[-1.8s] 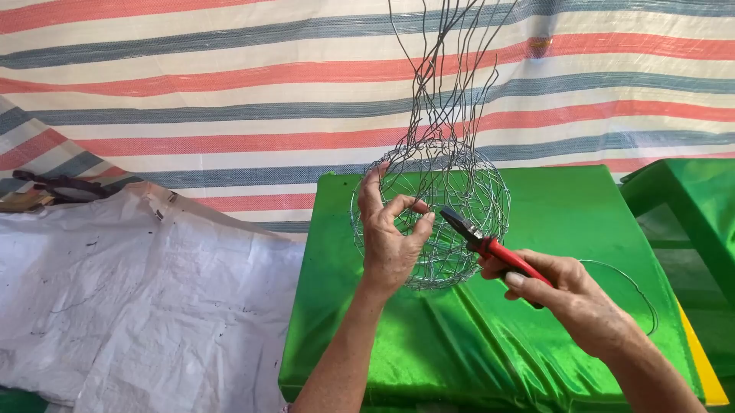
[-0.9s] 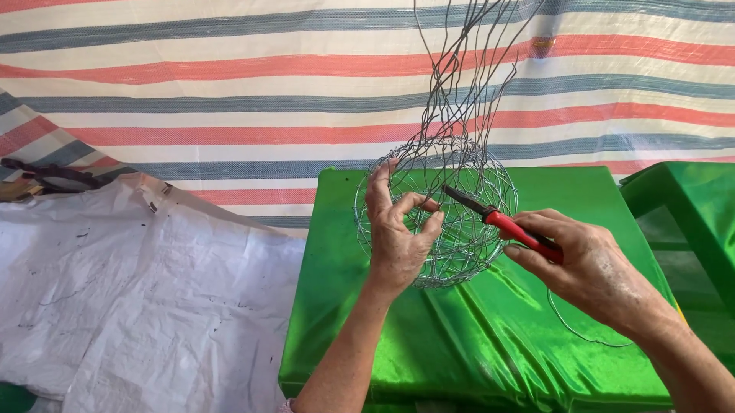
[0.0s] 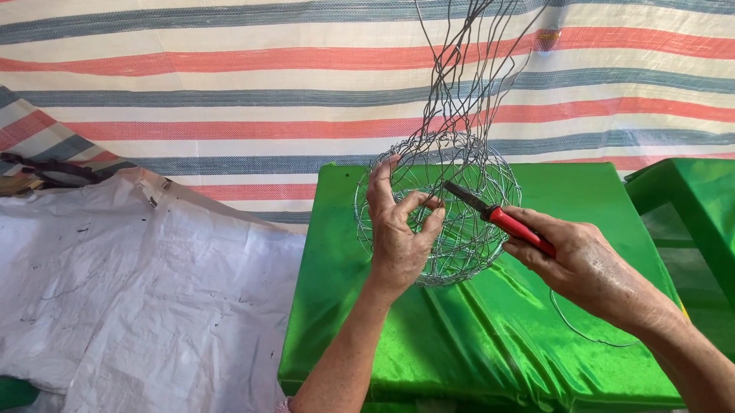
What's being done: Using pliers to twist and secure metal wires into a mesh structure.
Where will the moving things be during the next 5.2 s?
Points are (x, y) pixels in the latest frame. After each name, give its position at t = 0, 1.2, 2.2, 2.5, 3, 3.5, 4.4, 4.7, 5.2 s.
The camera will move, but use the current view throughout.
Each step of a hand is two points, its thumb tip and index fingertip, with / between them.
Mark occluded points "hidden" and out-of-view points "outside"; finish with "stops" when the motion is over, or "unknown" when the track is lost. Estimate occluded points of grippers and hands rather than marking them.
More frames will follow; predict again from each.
red and black pliers: (496, 215) (514, 239) (463, 255) (466, 254) (477, 247) (483, 251) (480, 239) (483, 237) (476, 246)
left hand: (442, 210)/(436, 208) (429, 213)/(407, 186) (430, 218)/(425, 216) (428, 220)/(425, 217) (429, 219)/(427, 219) stops
right hand: (506, 250)/(497, 211) (527, 280)/(517, 233) (482, 285)/(448, 267) (490, 282)/(454, 266) (508, 266)/(470, 246) (524, 269)/(480, 265) (521, 243)/(484, 242) (523, 238)/(490, 253) (516, 273)/(479, 272)

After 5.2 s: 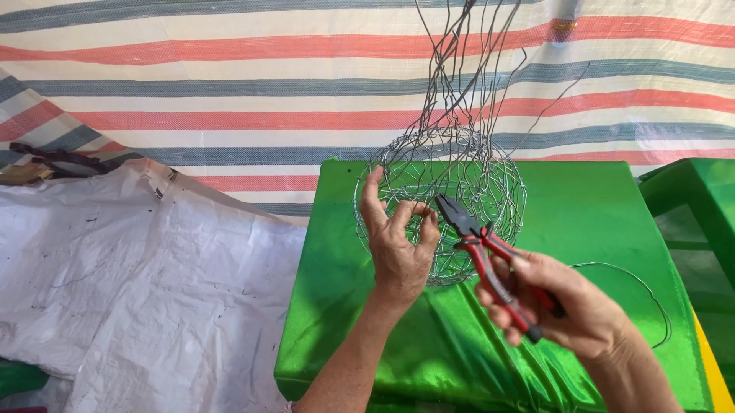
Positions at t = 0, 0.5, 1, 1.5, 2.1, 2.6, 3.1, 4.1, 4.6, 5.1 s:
red and black pliers: (477, 241) (451, 249) (442, 252) (443, 252) (442, 252) (449, 251) (453, 251) (460, 246) stops
left hand: (430, 215)/(428, 217) (429, 214)/(430, 211) (425, 219)/(432, 208) (426, 219)/(431, 210) (429, 216)/(430, 208) (430, 218)/(430, 211) (439, 205)/(427, 189) (455, 182)/(445, 185) stops
right hand: (517, 270)/(479, 268) (480, 290)/(451, 280) (457, 291)/(434, 283) (454, 290)/(429, 282) (453, 288)/(430, 282) (459, 285)/(444, 284) (464, 286)/(452, 289) (478, 284)/(457, 281) (477, 286)/(449, 279) (473, 284)/(455, 280)

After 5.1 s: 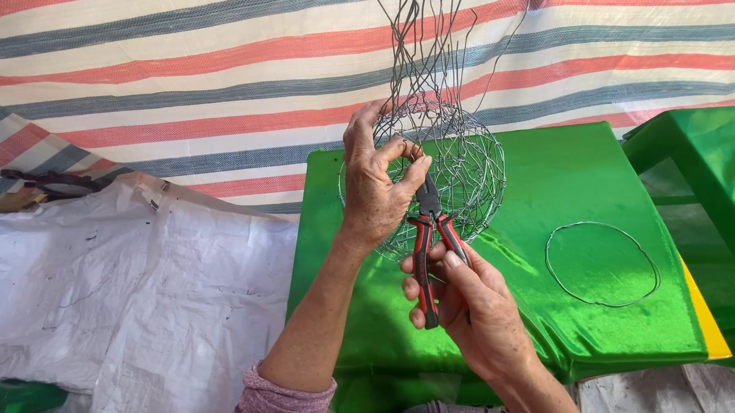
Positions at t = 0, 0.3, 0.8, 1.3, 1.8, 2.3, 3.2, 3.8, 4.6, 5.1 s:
red and black pliers: (432, 223) (436, 222) (436, 227) (432, 221) (435, 220) (436, 222) (485, 243) (540, 248) (534, 144) (542, 200)
wire mesh basket: (424, 179) (423, 177) (423, 180) (423, 179) (424, 180) (422, 180) (422, 188) (422, 188) (426, 193) (434, 203)
left hand: (426, 159)/(417, 162) (424, 157)/(416, 162) (425, 157)/(416, 161) (426, 157)/(418, 159) (427, 156)/(419, 160) (426, 158)/(417, 162) (384, 214)/(368, 194) (400, 226)/(374, 205) (371, 171)/(375, 187) (353, 151)/(371, 159)
right hand: (447, 257)/(431, 256) (449, 254)/(436, 257) (455, 261)/(432, 260) (450, 257)/(430, 254) (450, 254)/(436, 254) (445, 252)/(436, 255) (517, 283)/(488, 277) (545, 289)/(532, 279) (524, 171)/(521, 163) (531, 232)/(526, 220)

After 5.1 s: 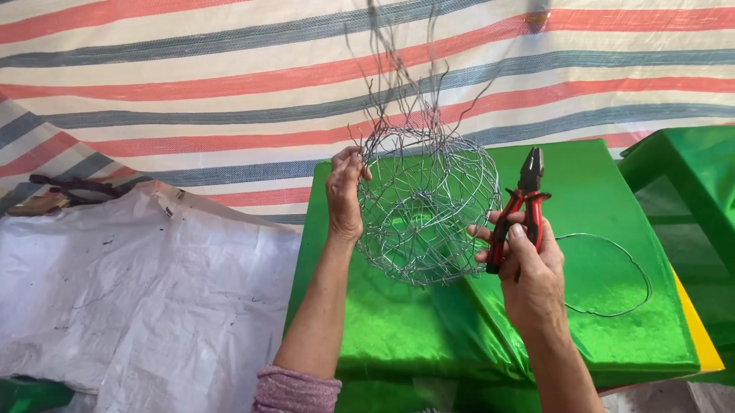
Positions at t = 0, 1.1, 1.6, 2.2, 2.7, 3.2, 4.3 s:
red and black pliers: (525, 201) (491, 267) (492, 238) (476, 232) (485, 231) (497, 233) (464, 288)
left hand: (355, 155)/(372, 164) (422, 240)/(407, 229) (422, 241)/(415, 237) (420, 242)/(417, 237) (421, 242)/(419, 239) (420, 240)/(416, 236) (447, 274)/(440, 251)
right hand: (515, 230)/(511, 220) (511, 310)/(490, 280) (526, 271)/(527, 268) (510, 258)/(510, 254) (520, 254)/(518, 258) (533, 261)/(528, 260) (495, 326)/(466, 318)

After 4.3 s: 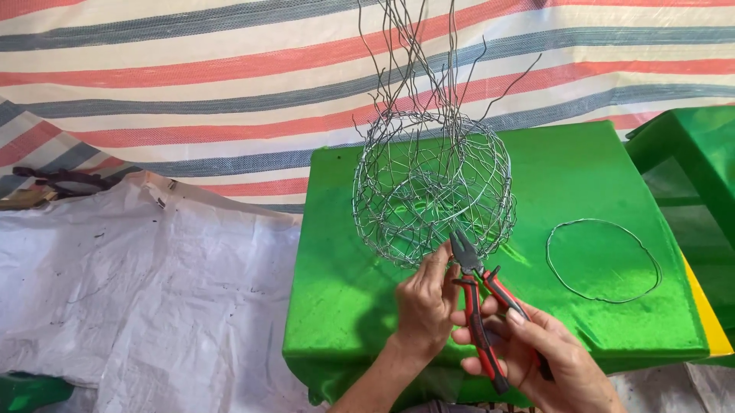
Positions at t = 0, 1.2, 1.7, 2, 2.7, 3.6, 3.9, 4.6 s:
red and black pliers: (477, 280) (472, 279) (475, 286) (516, 282) (509, 268) (508, 245) (503, 241) (496, 236)
left hand: (459, 266)/(450, 242) (440, 265)/(451, 258) (448, 265)/(444, 243) (429, 258)/(424, 243) (447, 207)/(442, 200) (447, 214)/(439, 214) stops
right hand: (511, 319)/(479, 311) (481, 307)/(460, 301) (502, 321)/(473, 311) (536, 316)/(517, 314) (537, 305)/(506, 301) (548, 272)/(514, 277) (545, 265)/(511, 273) (526, 262)/(503, 268)

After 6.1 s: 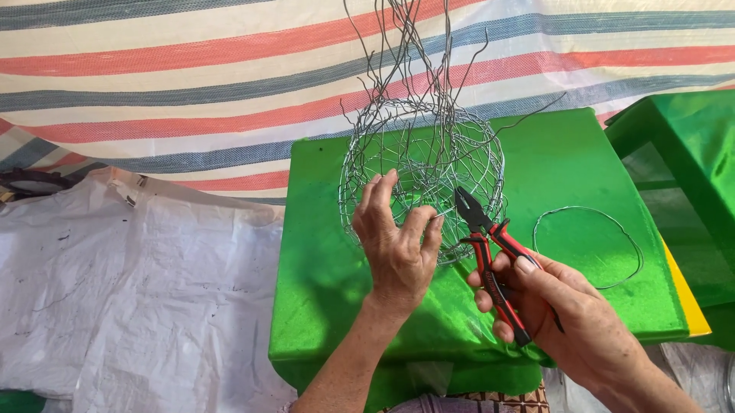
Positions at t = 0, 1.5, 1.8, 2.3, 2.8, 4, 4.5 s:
red and black pliers: (487, 236) (469, 317) (454, 315) (442, 316) (446, 298) (436, 297) (431, 295)
left hand: (438, 209)/(427, 214) (393, 265)/(381, 249) (392, 275)/(384, 261) (416, 256)/(391, 228) (423, 241)/(395, 214) stops
right hand: (518, 263)/(489, 268) (496, 350)/(471, 344) (476, 345)/(456, 345) (463, 347)/(442, 345) (463, 329)/(442, 327) (448, 335)/(431, 325) (438, 329)/(422, 320)

